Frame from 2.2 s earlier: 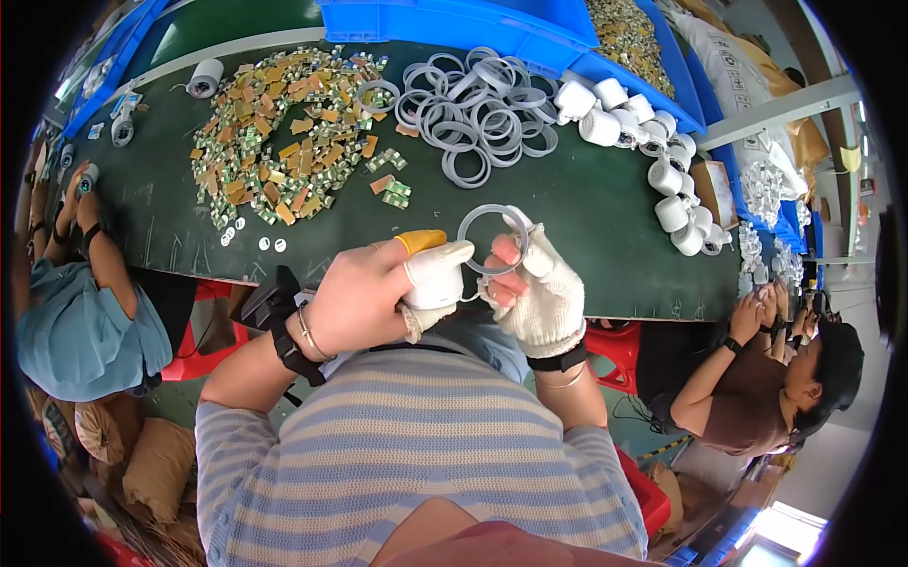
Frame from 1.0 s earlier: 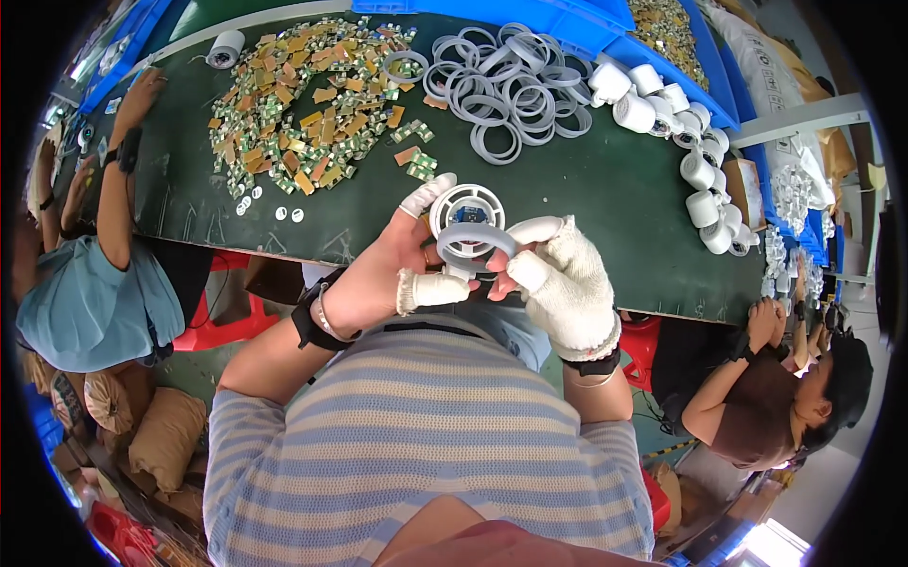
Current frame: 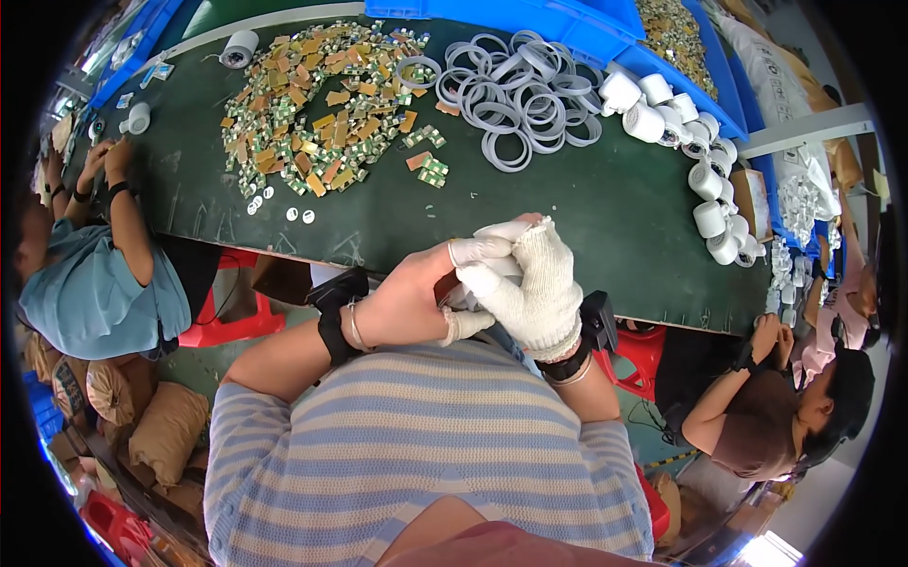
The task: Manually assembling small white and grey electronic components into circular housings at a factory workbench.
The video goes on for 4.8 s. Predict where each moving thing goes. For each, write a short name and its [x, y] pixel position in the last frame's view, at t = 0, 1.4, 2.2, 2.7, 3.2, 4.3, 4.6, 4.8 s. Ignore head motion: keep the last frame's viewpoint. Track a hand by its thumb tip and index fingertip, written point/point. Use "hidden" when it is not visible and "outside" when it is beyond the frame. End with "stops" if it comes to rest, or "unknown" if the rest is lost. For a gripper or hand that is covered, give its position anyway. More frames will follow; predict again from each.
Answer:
white round housing: [490, 269] [520, 277] [515, 290] [515, 292] [511, 282] [501, 284] stops
small green circuit board: [436, 167] [484, 260] [489, 276] [488, 272] [483, 272] [480, 275] stops
left hand: [492, 330]/[510, 243] [468, 272]/[474, 250] [478, 282]/[485, 267] [477, 279]/[483, 265] [473, 278]/[479, 265] [467, 280]/[474, 264] [466, 290]/[470, 270] [462, 283]/[466, 267]
right hand: [464, 275]/[483, 230] [505, 277]/[515, 267] [503, 287]/[511, 275] [499, 293]/[506, 280] [499, 288]/[505, 274] [489, 289]/[500, 275] [486, 290]/[493, 275] [484, 287]/[491, 275]

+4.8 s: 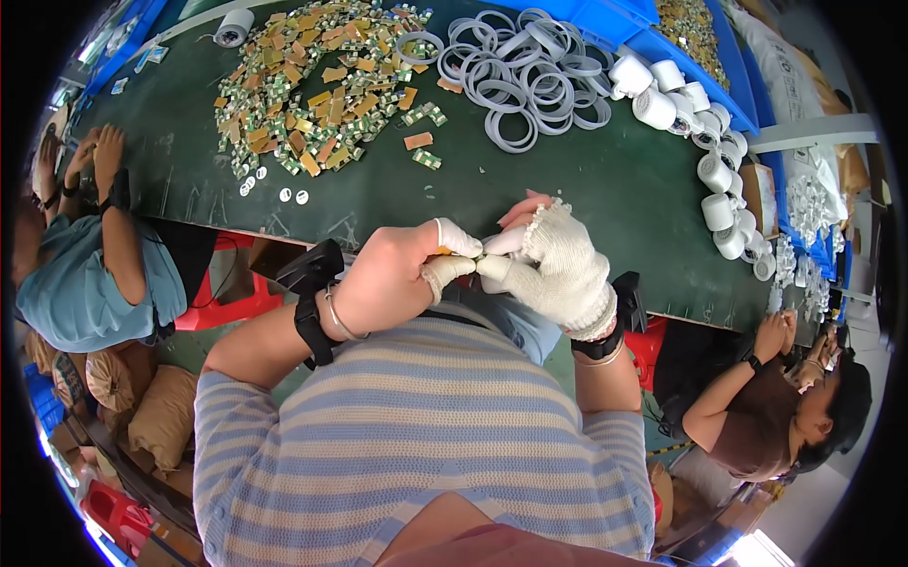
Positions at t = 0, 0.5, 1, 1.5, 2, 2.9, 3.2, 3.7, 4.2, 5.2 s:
white round housing: [499, 269] [491, 256] [285, 169] [112, 112] stops
white round housing: hidden hidden hidden [676, 162] [457, 244] [467, 244] [445, 251] [479, 204] [477, 215] [544, 216]
grey plastic ring: [511, 128] [511, 128] [511, 128] [511, 128] [511, 128] [542, 217] [499, 231] [495, 241] [488, 248] hidden
small green circuit board: [475, 261] [466, 236] hidden hidden hidden hidden hidden hidden hidden hidden
left hand: [462, 269]/[466, 251] [453, 248]/[456, 228] [169, 121]/[157, 95] [425, 215]/[428, 171] [478, 272]/[479, 206] [464, 279]/[489, 214] [427, 271]/[467, 229] [463, 263]/[468, 158] [479, 294]/[463, 163] [413, 163]/[426, 146]
right hand: [485, 273]/[493, 261] [474, 245]/[483, 252] [671, 144]/[686, 142] [650, 172]/[682, 158] [468, 277]/[473, 215] [591, 217]/[561, 171] [536, 238]/[540, 183] [527, 258]/[521, 233] [513, 270]/[524, 240] [537, 173]/[550, 164]

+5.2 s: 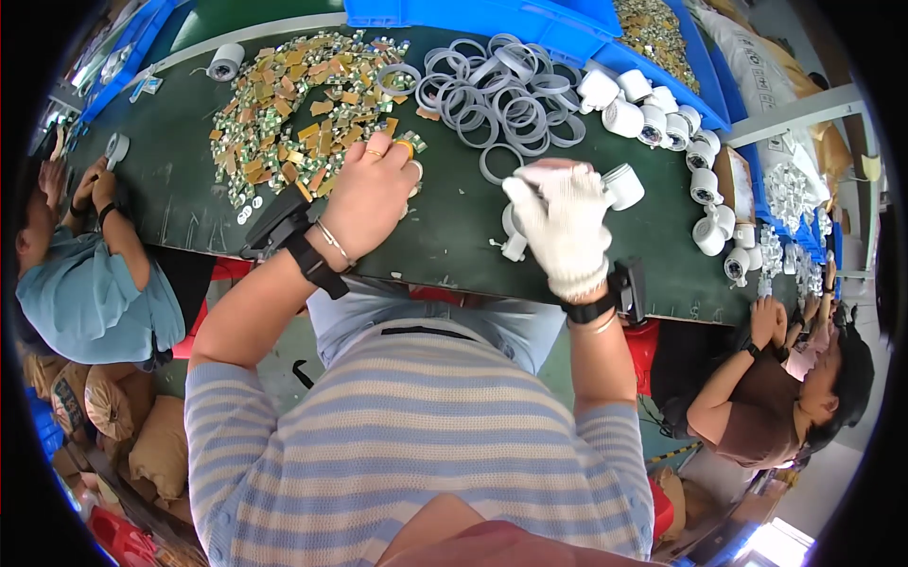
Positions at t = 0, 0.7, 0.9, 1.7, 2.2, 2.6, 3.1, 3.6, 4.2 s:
white round housing: [519, 227] [489, 282] [493, 276] [489, 265] [491, 266] [473, 263] [404, 250] [174, 102] [174, 102]
white round housing: [621, 187] [621, 187] [621, 187] [621, 187] [621, 187] [621, 187] [621, 187] [603, 195] [408, 245]
grey plastic ring: hidden hidden hidden hidden hidden hidden [415, 248] [163, 99] [163, 99]
grey plastic ring: hidden hidden hidden [471, 243] [469, 245] [458, 244] [407, 226] [167, 99] [167, 99]
grey plastic ring: [501, 163] [501, 163] [501, 163] [501, 163] [501, 163] [501, 163] [501, 163] [501, 163] [514, 185]
small green circuit board: hidden [464, 243] [463, 256] [458, 264] [461, 269] [454, 272] hidden hidden [202, 83]
left hand: [400, 187]/[411, 171] [448, 248]/[458, 220] [449, 270]/[455, 241] [454, 276]/[458, 257] [454, 284]/[453, 261] [443, 284]/[443, 265] [350, 237]/[348, 208] [312, 172]/[296, 127] [411, 240]/[421, 199]
right hand: [514, 190]/[524, 180] [482, 268]/[487, 259] [476, 275]/[484, 268] [477, 271]/[482, 259] [479, 276]/[484, 265] [470, 281]/[477, 267] [468, 266]/[478, 236] [586, 198]/[606, 167] [550, 200]/[534, 181]

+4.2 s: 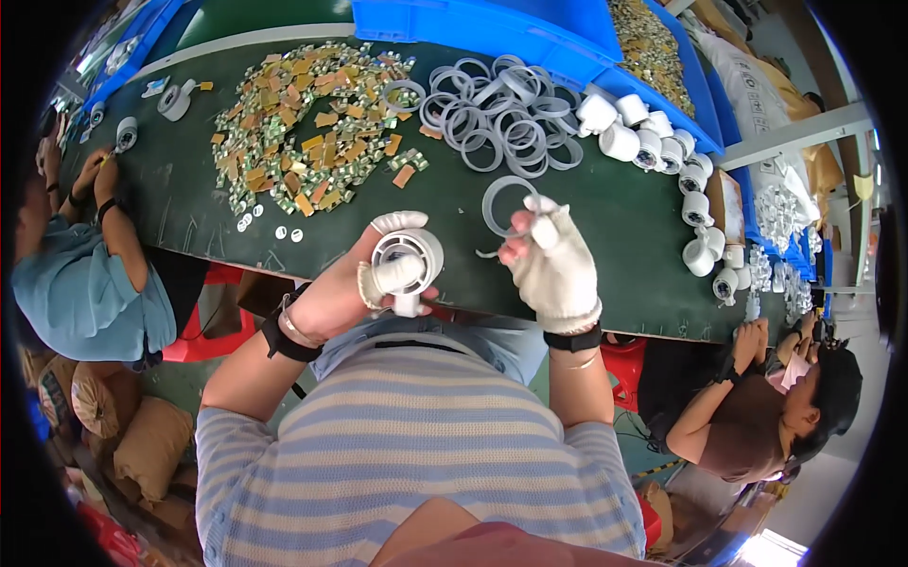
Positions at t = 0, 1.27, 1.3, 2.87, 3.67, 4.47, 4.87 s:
white round housing: [407, 262] [443, 252] [442, 252] [514, 239] [498, 280] [489, 299] [477, 290]
grey plastic ring: [511, 207] [451, 279] [451, 280] [516, 223] hidden hidden [464, 271]
small orange-backed circuit board: [403, 176] [403, 176] [403, 176] hidden [456, 270] [454, 294] [451, 282]
left hand: [410, 258]/[419, 217] [445, 323]/[436, 213] [445, 322]/[435, 212] [409, 186]/[403, 170] [436, 282]/[443, 260] [444, 304]/[446, 286] [441, 300]/[446, 280]
right hand: [545, 223]/[530, 204] [491, 286]/[479, 270] [492, 286]/[481, 269] [493, 255]/[499, 238] [475, 284]/[485, 275] [472, 306]/[476, 294] [465, 297]/[471, 284]

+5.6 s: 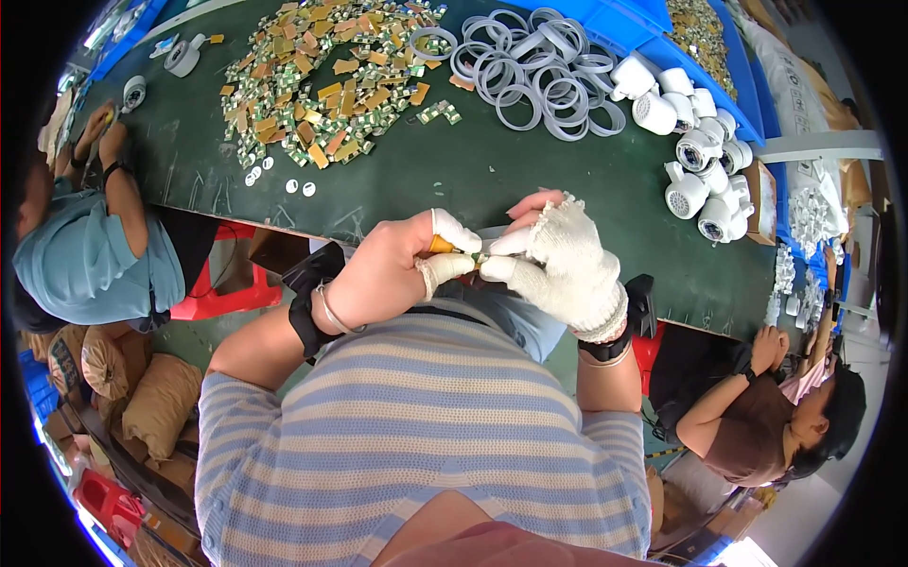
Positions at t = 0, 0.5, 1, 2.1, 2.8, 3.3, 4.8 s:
white round housing: [504, 261] [383, 227] [165, 77] stops
white round housing: [685, 194] [685, 194] [699, 192] [435, 215] [484, 275] [458, 256] [492, 235]
grey plastic ring: [492, 235] [402, 199] hidden hidden hidden hidden hidden
grey plastic ring: hidden [529, 110] [529, 110] [499, 116] [532, 212] [501, 242] [491, 248]
left hand: [466, 270]/[472, 250] [327, 195]/[319, 169] [279, 123]/[252, 70] [426, 213]/[435, 166] [484, 304]/[502, 218] [445, 286]/[480, 232] [484, 299]/[488, 193]
right hand: [491, 271]/[499, 258] [513, 252]/[523, 220] [669, 192]/[697, 181] [505, 144]/[515, 122] [545, 210]/[531, 181] [514, 281]/[519, 256] [499, 261]/[527, 209]

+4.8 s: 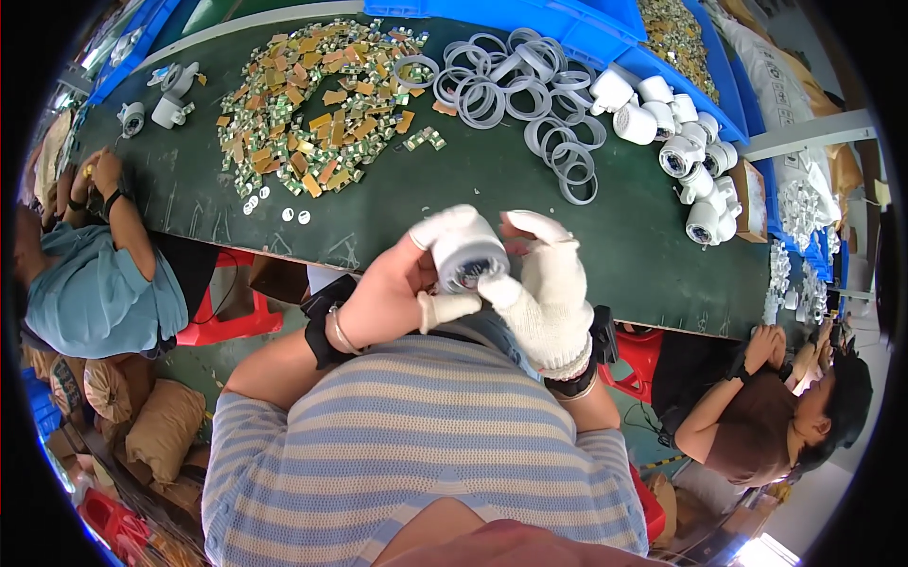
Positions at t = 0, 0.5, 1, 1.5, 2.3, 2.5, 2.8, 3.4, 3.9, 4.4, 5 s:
white round housing: [467, 252] [538, 254] [539, 247] [508, 292] [502, 288] [499, 277] [477, 282] [183, 150] [170, 117] stops
white round housing: [702, 223] [702, 223] [702, 223] [702, 223] [702, 223] [702, 223] [702, 223] [702, 223] [644, 213] [419, 215] [431, 293]
grey plastic ring: [474, 265] [542, 258] [542, 227] [527, 236] [500, 253] [493, 258] hidden hidden hidden hidden hidden
grey plastic ring: hidden hidden hidden hidden hidden hidden [574, 181] [574, 181] [574, 181] [563, 163] [489, 288]
small green circuit board: [413, 140] [413, 140] [429, 151] [479, 251] [478, 271] [472, 276] hidden hidden hidden hidden hidden
left hand: [471, 314]/[469, 214] [452, 214]/[448, 163] [431, 172]/[440, 145] [460, 262]/[461, 239] [469, 283]/[473, 264] [462, 286]/[465, 268] [450, 294]/[456, 278] [182, 150]/[165, 123] [464, 286]/[472, 208] [428, 237]/[410, 162] [405, 315]/[473, 274]
right hand: [481, 277]/[506, 227] [527, 219]/[540, 220] [509, 267]/[515, 256] [496, 266]/[500, 258] [495, 283]/[503, 273] [488, 287]/[496, 277] [466, 295]/[474, 285] [559, 225]/[567, 212] [626, 219]/[653, 203] [559, 198]/[563, 176] [518, 263]/[500, 250]

